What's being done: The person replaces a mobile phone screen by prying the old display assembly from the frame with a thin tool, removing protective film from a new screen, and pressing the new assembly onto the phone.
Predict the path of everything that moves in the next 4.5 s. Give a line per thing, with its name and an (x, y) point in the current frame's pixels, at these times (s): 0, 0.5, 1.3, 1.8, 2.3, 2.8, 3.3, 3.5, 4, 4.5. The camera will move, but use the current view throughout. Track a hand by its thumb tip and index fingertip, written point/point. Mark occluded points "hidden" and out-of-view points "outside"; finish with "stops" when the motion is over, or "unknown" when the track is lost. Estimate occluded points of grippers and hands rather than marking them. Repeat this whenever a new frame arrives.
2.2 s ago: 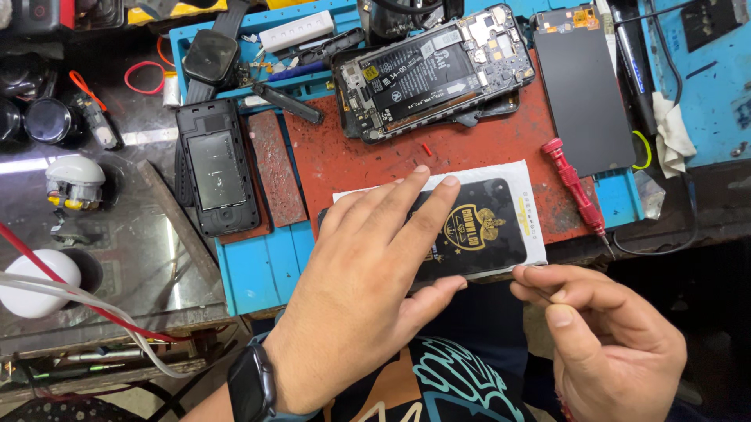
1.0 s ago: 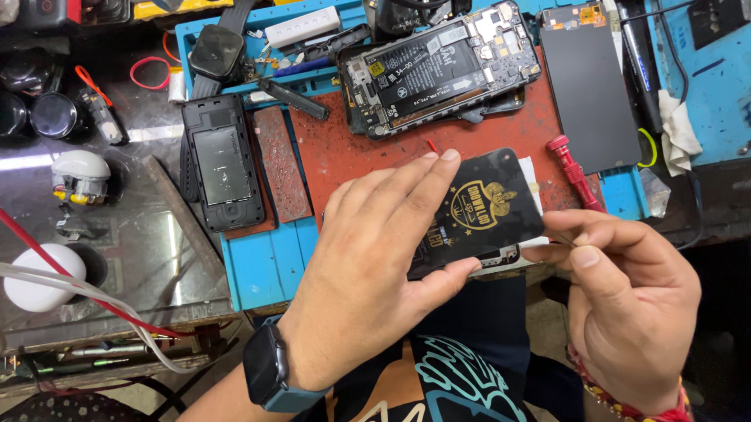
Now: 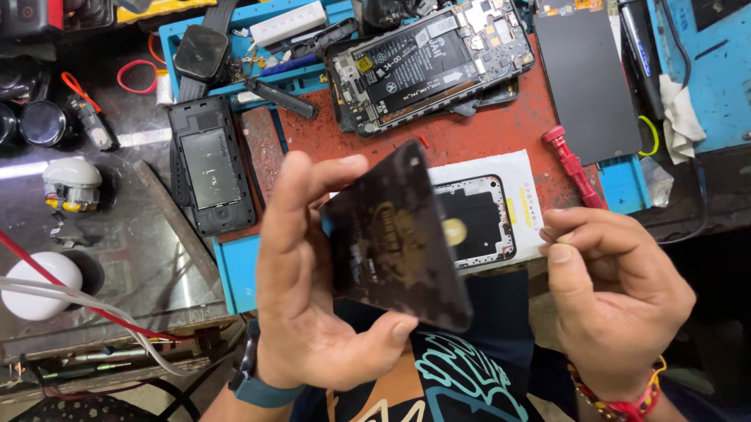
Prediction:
black Crown LCD replacement screen: (393, 240) (358, 284) (330, 269) (334, 278) (339, 283) (346, 271) (356, 285) stops
tiny thin metal strip tool: (549, 237) (526, 241) (507, 224) (507, 218) stops
left hand: (412, 322)/(296, 170) (374, 351)/(231, 198) (272, 282)/(247, 215) (233, 248)/(315, 224) (243, 252)/(322, 230) (280, 262)/(292, 222) (258, 245)/(327, 227) stops
right hand: (559, 241)/(569, 234) (532, 247)/(547, 246) (514, 234)/(527, 238) (511, 226)/(523, 229) (507, 218)/(518, 226) (507, 222)/(517, 220) (506, 227)/(519, 216) (508, 230)/(519, 216) (506, 230)/(513, 217) (508, 224)/(519, 219)

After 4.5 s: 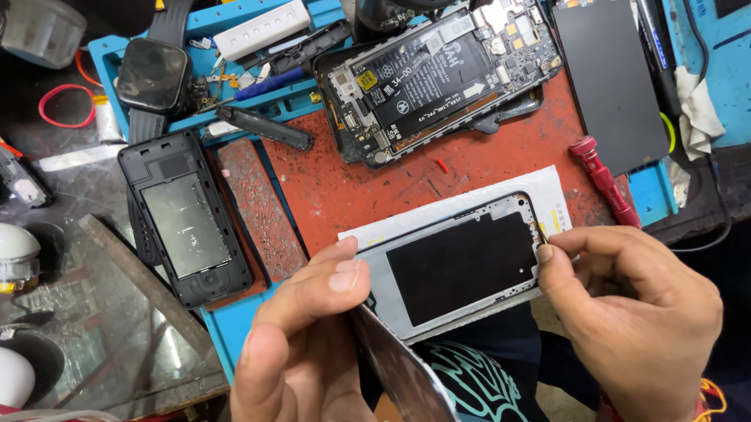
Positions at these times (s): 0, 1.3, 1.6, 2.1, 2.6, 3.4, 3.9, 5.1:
black Crown LCD replacement screen: (399, 372) (411, 375) (414, 378) (419, 379) (424, 379) (519, 315) (389, 402) (554, 268)
tiny thin metal strip tool: (543, 236) (547, 238) (547, 238) (544, 240) (543, 243) (625, 251) (586, 280) (666, 219)
left hand: (255, 332)/(346, 288) (284, 371)/(314, 309) (296, 388)/(300, 337) (311, 395)/(300, 339) (319, 396)/(299, 339) (513, 394)/(412, 282) outside/(239, 388) (543, 332)/(546, 199)
right hand: (547, 247)/(560, 240) (558, 242)/(570, 247) (559, 241)/(568, 247) (549, 250)/(563, 241) (550, 253)/(559, 235) (626, 266)/(645, 266) (606, 285)/(601, 269) (688, 227)/(682, 220)

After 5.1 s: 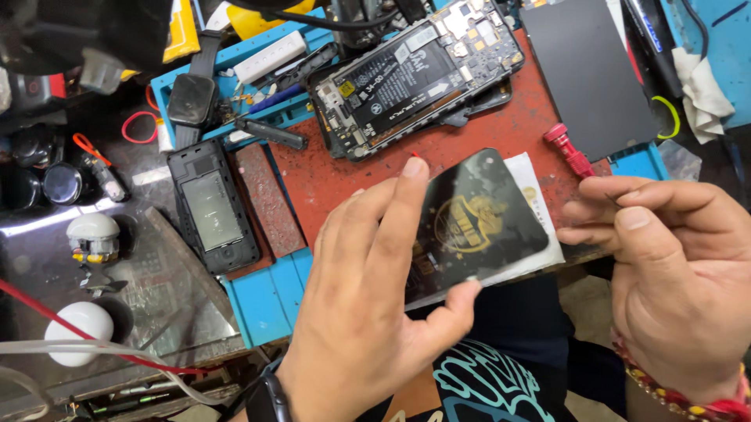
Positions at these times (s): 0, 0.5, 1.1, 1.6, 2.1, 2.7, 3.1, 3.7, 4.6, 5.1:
black Crown LCD replacement screen: (452, 232) (446, 201) (437, 197) (416, 209) (416, 209) (416, 209) (416, 209) (416, 209) (431, 199) (440, 196)
tiny thin metal strip tool: (614, 202) hidden hidden (530, 304) (535, 314) (537, 329) (550, 330) (545, 332) (524, 220) (521, 213)
left hand: (466, 295)/(411, 169) (468, 246)/(410, 135) (471, 238)/(428, 148) (530, 312)/(529, 268) (527, 331)/(524, 301) (530, 341)/(526, 320) (531, 340)/(535, 318) (509, 348)/(529, 321) (464, 270)/(472, 219) (454, 264)/(450, 200)
right hand: (635, 209)/(629, 202) (623, 216)/(628, 211) (591, 235)/(601, 223) (567, 312)/(557, 300) (550, 325)/(547, 307) (552, 342)/(554, 314) (580, 338)/(562, 311) (556, 337)/(559, 313) (536, 229)/(545, 232) (533, 224)/(542, 224)

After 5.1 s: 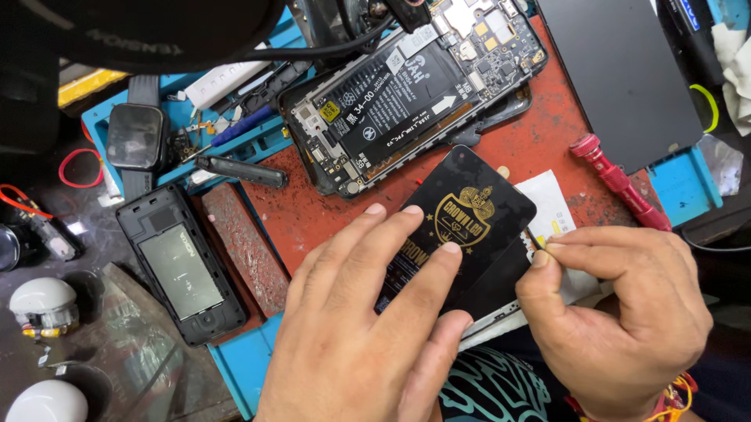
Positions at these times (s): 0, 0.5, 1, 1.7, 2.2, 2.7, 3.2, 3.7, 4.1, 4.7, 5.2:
black Crown LCD replacement screen: (440, 240) (444, 232) (442, 232) (440, 234) (438, 233) (433, 236) (431, 238) (432, 240) (451, 241) (448, 255) (473, 273)
left hand: (463, 329)/(454, 255) (526, 357)/(535, 246) (523, 351)/(530, 226) (520, 349)/(521, 223) (518, 358)/(521, 223) (526, 370)/(520, 224) (524, 381)/(522, 241) (530, 376)/(529, 245) (503, 328)/(478, 214) (476, 306)/(418, 199) (481, 327)/(432, 209)
right hand: (551, 253)/(563, 257) (553, 249)/(567, 256) (559, 261)/(572, 251) (546, 267)/(550, 249) (548, 274)/(555, 253) (552, 273)/(563, 259) (555, 270)/(567, 256) (553, 272)/(565, 258) (553, 278)/(572, 261) (600, 242)/(595, 175) (588, 251)/(584, 167)

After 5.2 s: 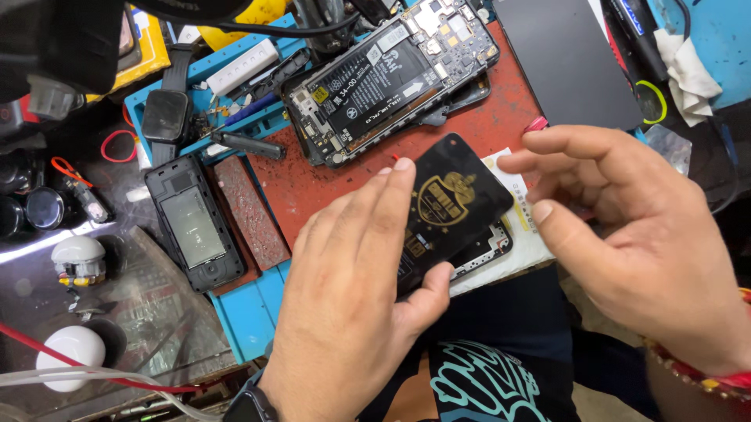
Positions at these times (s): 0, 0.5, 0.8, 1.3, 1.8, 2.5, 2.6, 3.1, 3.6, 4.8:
black Crown LCD replacement screen: (432, 220) (435, 247) (419, 253) (407, 256) (405, 258) (403, 258) (402, 258) (400, 264) (407, 288) (478, 398)
blue-edged phone body frame: (481, 249) (481, 249) (481, 249) (481, 249) (481, 249) (481, 249) (481, 249) (400, 267) (407, 274) (476, 377)
left hand: (443, 274)/(394, 159) (440, 305)/(387, 170) (394, 334)/(329, 210) (336, 361)/(310, 305) (335, 349)/(309, 304) (336, 347)/(308, 302) (343, 352)/(307, 304) (346, 321)/(298, 253) (354, 329)/(311, 255) outside/(438, 367)
right hand: (533, 211)/(527, 140) (503, 277)/(444, 179) (502, 280)/(444, 196) (500, 284)/(450, 216) (497, 284)/(444, 218) (492, 285)/(442, 219) (488, 285)/(443, 219) (480, 267)/(440, 178) (469, 284)/(457, 230) (496, 396)/(488, 348)

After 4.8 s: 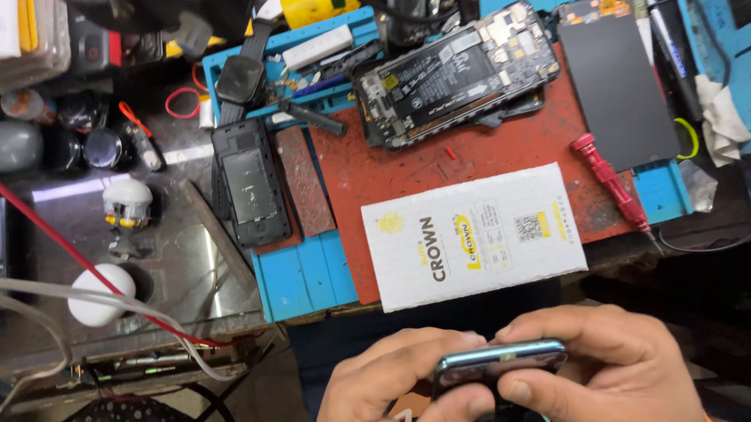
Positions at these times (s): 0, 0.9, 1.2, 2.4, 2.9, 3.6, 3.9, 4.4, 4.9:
black Crown LCD replacement screen: (502, 377) (501, 399) (505, 402) (499, 406) (503, 386) (505, 404) (506, 414) (504, 414) (493, 393)
blue-edged phone body frame: (500, 359) (513, 385) (520, 393) (511, 395) (514, 371) (517, 390) (519, 412) (516, 411) (498, 376)
left hand: (480, 400)/(469, 343) (485, 417)/(482, 378) outside/(486, 385) (488, 420)/(489, 379) (478, 388)/(483, 365) (474, 401)/(482, 368) (482, 418)/(481, 384) (484, 417)/(479, 383) (463, 384)/(467, 350)
right hand: (515, 381)/(511, 335) (504, 420)/(510, 408) outside/(522, 407) (523, 397)/(539, 357) (530, 382)/(524, 336) (547, 388)/(538, 344) (545, 415)/(537, 362) (536, 410)/(534, 362) (538, 393)/(527, 334)

